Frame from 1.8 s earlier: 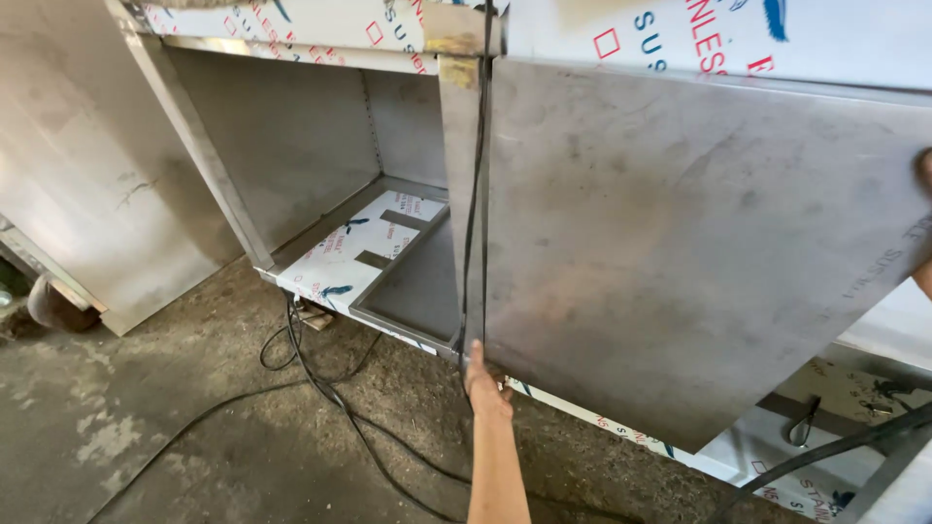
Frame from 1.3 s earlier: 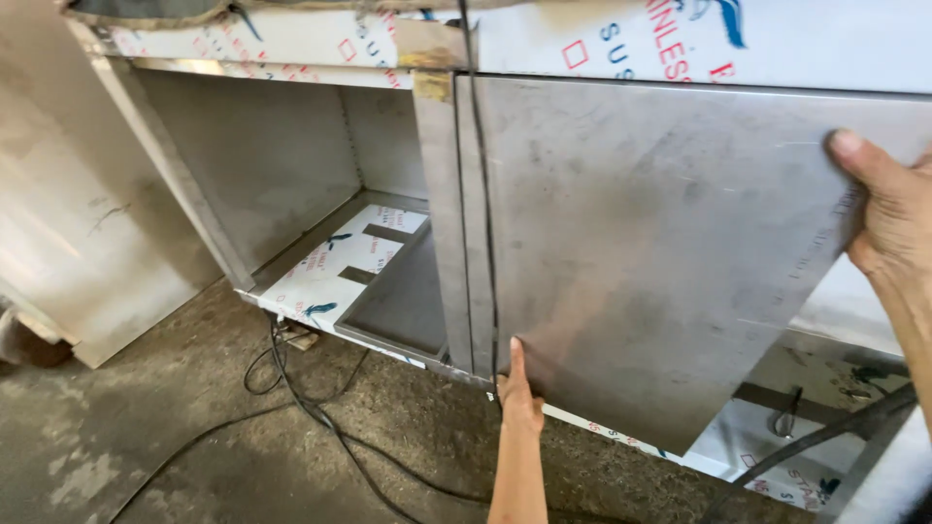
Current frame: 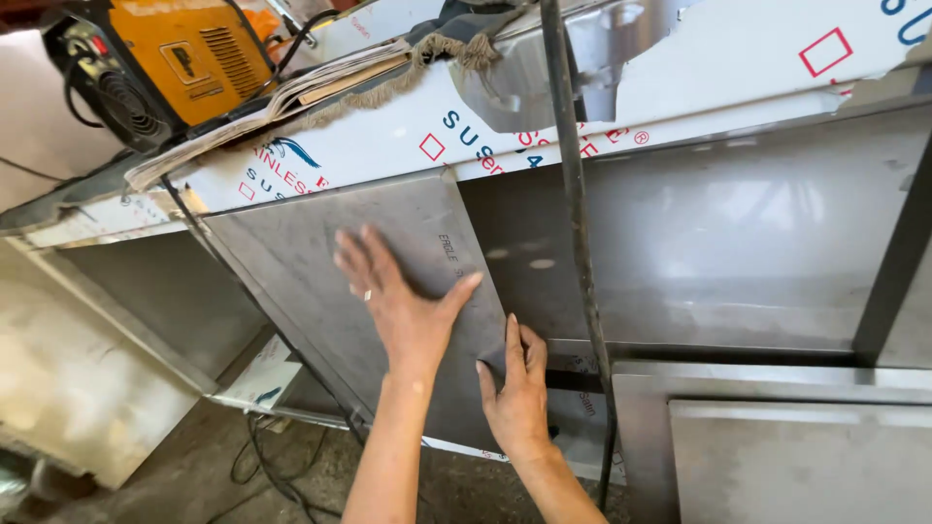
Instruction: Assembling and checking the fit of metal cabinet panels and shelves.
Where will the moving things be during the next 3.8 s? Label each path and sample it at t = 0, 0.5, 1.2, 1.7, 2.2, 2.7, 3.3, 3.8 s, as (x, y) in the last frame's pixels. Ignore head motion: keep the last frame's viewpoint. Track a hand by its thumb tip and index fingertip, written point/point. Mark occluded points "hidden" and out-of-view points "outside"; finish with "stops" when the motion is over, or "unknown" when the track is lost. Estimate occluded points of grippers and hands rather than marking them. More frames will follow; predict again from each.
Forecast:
steel door panel marked S-D: (379, 306) (385, 325) (378, 342) (369, 352) (396, 336) (402, 333) (367, 343) (364, 347)
left hand: (475, 280)/(358, 235) (489, 223)/(384, 169) (485, 236)/(369, 177) (481, 255)/(357, 188) (344, 237)/(287, 205) (319, 229)/(256, 213) (479, 251)/(423, 183) (456, 222)/(402, 192)
right hand: (477, 366)/(514, 315) (496, 374)/(523, 328) (493, 379)/(517, 325) (489, 391)/(520, 330) (505, 391)/(532, 328) (501, 393)/(527, 330) (499, 396)/(525, 331) (482, 393)/(503, 367)

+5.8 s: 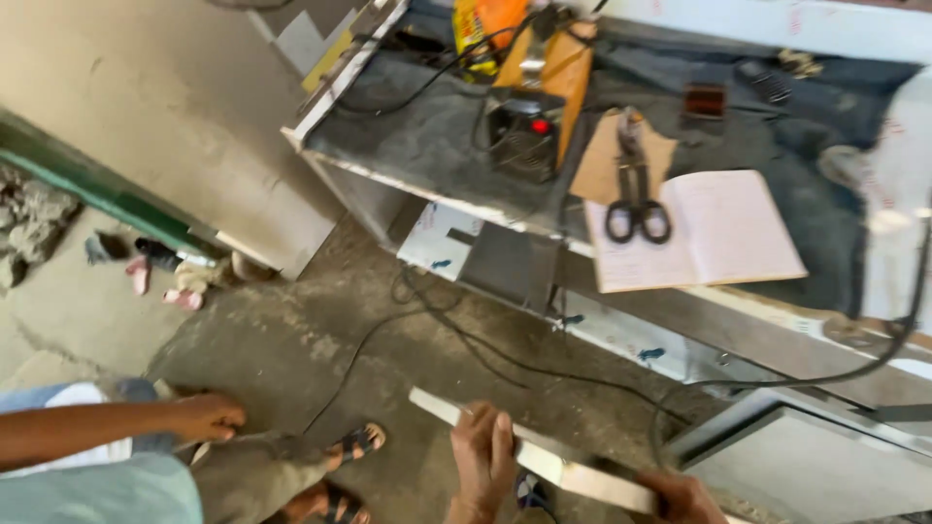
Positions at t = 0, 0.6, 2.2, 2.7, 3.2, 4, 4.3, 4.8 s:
steel door panel marked S-D: (539, 458) (364, 293) outside outside outside outside outside outside
left hand: (504, 413)/(502, 437) (399, 371)/(373, 348) (272, 87)/(275, 61) unknown
right hand: (624, 503)/(614, 470) (402, 322)/(415, 315) outside outside outside outside outside outside

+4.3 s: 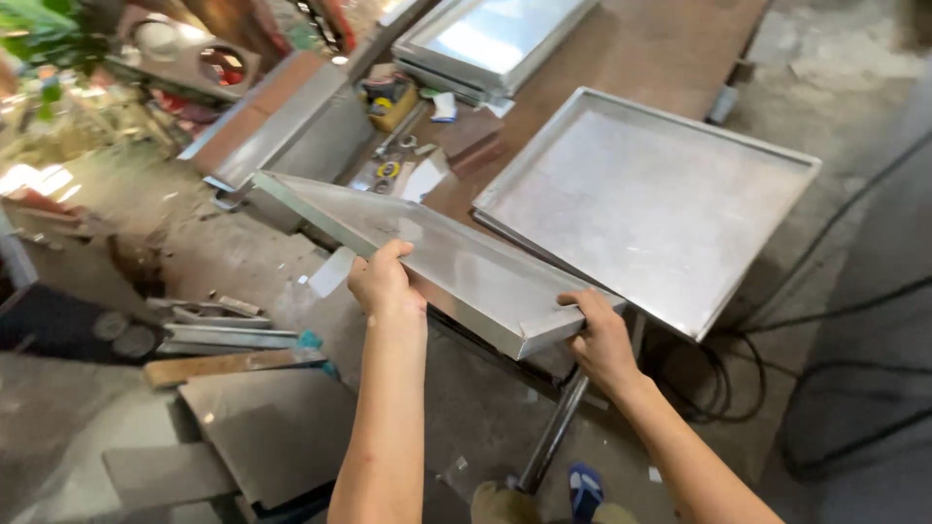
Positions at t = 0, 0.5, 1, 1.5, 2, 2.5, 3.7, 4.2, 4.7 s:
steel door panel marked S-D: (444, 265) (452, 269) (456, 258) (460, 244) (471, 244) (472, 244) (501, 326) (564, 312) (578, 306)
stacked pair of steel tray panels: (648, 204) (648, 204) (648, 204) (648, 204) (629, 205) (662, 143) (574, 108) stops
left hand: (405, 246)/(392, 228) (451, 256)/(428, 229) (444, 241)/(428, 225) (454, 236)/(407, 222) (479, 231)/(482, 222) (484, 233)/(489, 227) (378, 297)/(370, 289) (448, 326)/(451, 333) (330, 269)/(334, 277)
right hand: (572, 326)/(566, 294) (572, 351)/(617, 338) (584, 344)/(596, 334) (607, 359)/(621, 344) (701, 289)/(704, 297) (717, 223)/(722, 227) (604, 389)/(626, 378) (659, 366)/(678, 365) (633, 323)/(647, 319)

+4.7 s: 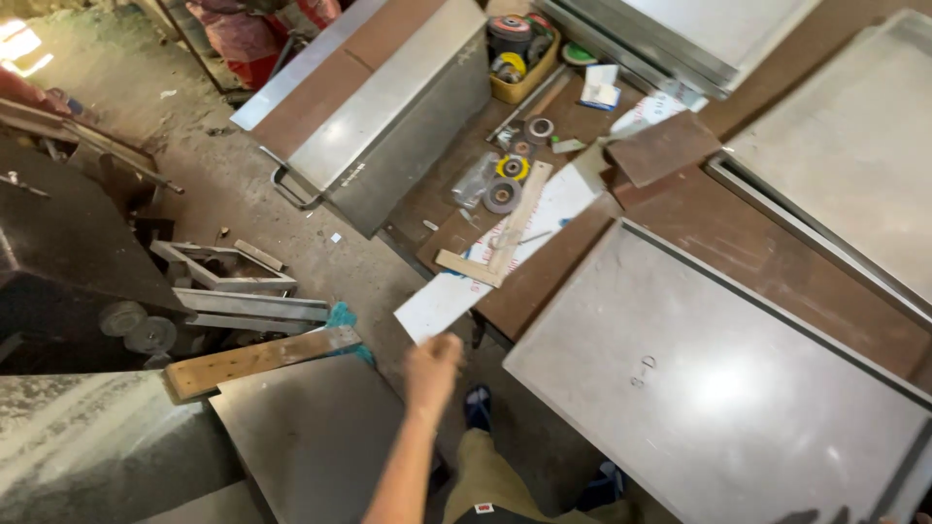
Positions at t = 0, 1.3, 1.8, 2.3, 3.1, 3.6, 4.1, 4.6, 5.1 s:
steel door panel marked S-D: (721, 386) (689, 406) stops
steel toolbox lid with brown stripe: (360, 84) (499, 141) (420, 111) (394, 115) stops
ball-peen hammer with steel handle: hidden (384, 86) (225, 25) (246, 125) (628, 341) (641, 338) (653, 335) (634, 340) (625, 350)
left hand: (455, 338)/(455, 345) (381, 139)/(365, 139) (263, 134)/(257, 131) (307, 275)/(299, 270) (488, 379)/(491, 376) (370, 404)/(369, 406) (490, 460)/(487, 459) (499, 424)/(497, 425) (657, 182)/(635, 153)
right hand: (840, 466)/(861, 464) (354, 108)/(417, 87) (257, 69)/(282, 58) (278, 104)/(287, 95) (612, 349)/(626, 370) unknown

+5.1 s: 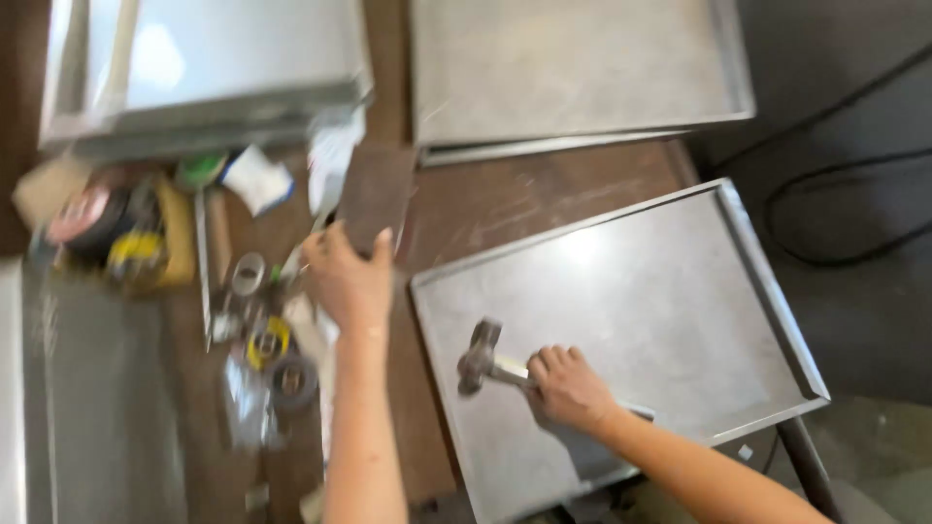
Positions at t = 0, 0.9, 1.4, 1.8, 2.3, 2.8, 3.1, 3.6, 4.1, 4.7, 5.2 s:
ball-peen hammer with steel handle: (527, 378) (550, 382) (868, 410) (904, 363) (832, 315) (795, 257) (787, 243) (794, 254) (778, 287) (807, 305) (798, 316)
rusty steel I-beam block: (376, 201) (423, 256) (640, 331) (681, 306) (684, 296) (690, 301) (695, 301) (694, 302) (690, 301) (691, 299) (703, 322)
left hand: (388, 240)/(339, 236) (462, 239)/(448, 237) (702, 297)/(688, 314) (757, 269)/(742, 287) (767, 250)/(740, 267) (765, 234)/(730, 250) (762, 237)/(728, 249) (760, 239)/(727, 252) (762, 234)/(725, 250) (765, 232)/(729, 243) (783, 264)/(742, 276)
right hand: (529, 387)/(537, 367) (555, 401)/(565, 385) (866, 428)/(857, 420) (891, 363)/(885, 370) (823, 314)/(821, 321) (785, 256)/(792, 264) (780, 241)/(786, 250) (784, 257)/(790, 263) (776, 289)/(780, 293) (795, 309)/(797, 315) (796, 323)/(794, 325)

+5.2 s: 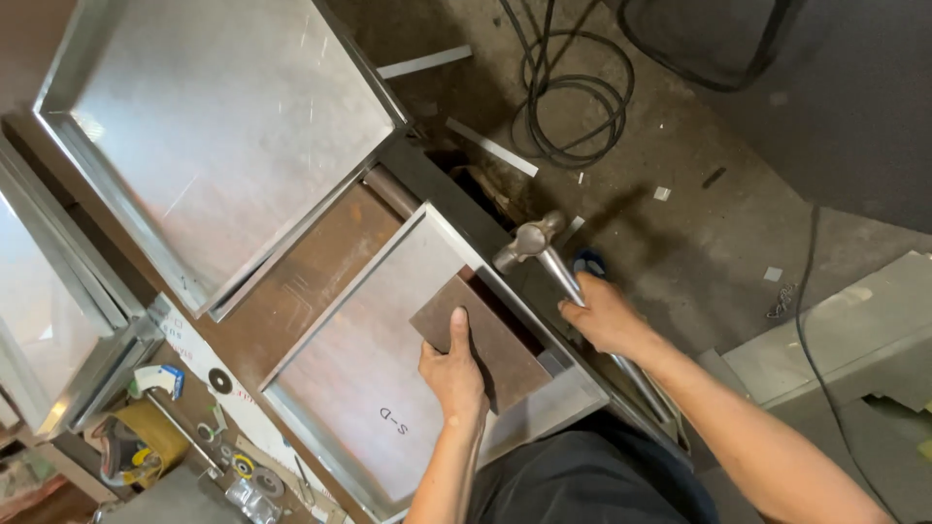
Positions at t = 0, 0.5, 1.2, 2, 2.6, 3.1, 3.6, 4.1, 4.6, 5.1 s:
steel door panel marked S-D: (430, 371) (430, 371) (430, 371) (430, 371) (430, 371) (430, 371) (430, 371) (430, 371) (432, 353) (388, 427)
ball-peen hammer with steel handle: (571, 291) (603, 301) (607, 345) (620, 361) (653, 406) (658, 353) (320, 500) (316, 489) stops
rusty steel I-beam block: (481, 341) (477, 349) (519, 399) (538, 424) (535, 422) outside outside outside outside outside
left hand: (457, 318)/(454, 320) (456, 318)/(454, 323) (498, 358)/(488, 358) (504, 380)/(499, 376) (505, 376)/(497, 374) (412, 446)/(412, 437) outside outside (267, 497)/(270, 495) (477, 411)/(468, 412)
right hand: (564, 306)/(571, 302) (577, 321)/(588, 319) (603, 349)/(611, 345) (613, 371)/(623, 368) (648, 413)/(652, 402) (632, 380)/(654, 376) (313, 522)/(312, 498) (318, 466)/(319, 448) (549, 339)/(561, 317) (499, 437)/(509, 398)

